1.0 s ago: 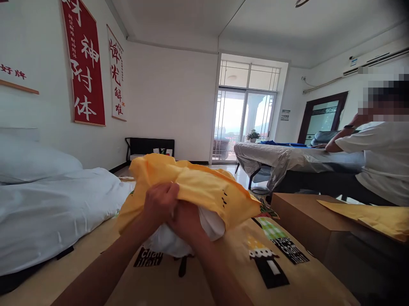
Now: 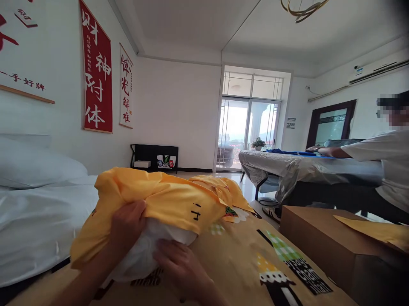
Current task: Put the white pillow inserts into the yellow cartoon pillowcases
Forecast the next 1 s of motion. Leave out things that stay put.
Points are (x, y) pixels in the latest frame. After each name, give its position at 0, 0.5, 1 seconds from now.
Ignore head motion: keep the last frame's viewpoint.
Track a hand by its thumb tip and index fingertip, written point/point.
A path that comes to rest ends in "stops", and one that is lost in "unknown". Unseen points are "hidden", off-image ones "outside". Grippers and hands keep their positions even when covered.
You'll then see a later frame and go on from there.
yellow cartoon pillowcase: (152, 197) (141, 204) (142, 190)
white pillow insert: (148, 247) (140, 251) (132, 223)
left hand: (140, 208)/(142, 216) (98, 243)/(99, 244) (69, 219)/(64, 228)
right hand: (160, 276)/(152, 260) (189, 225)/(192, 223) (198, 206)/(196, 196)

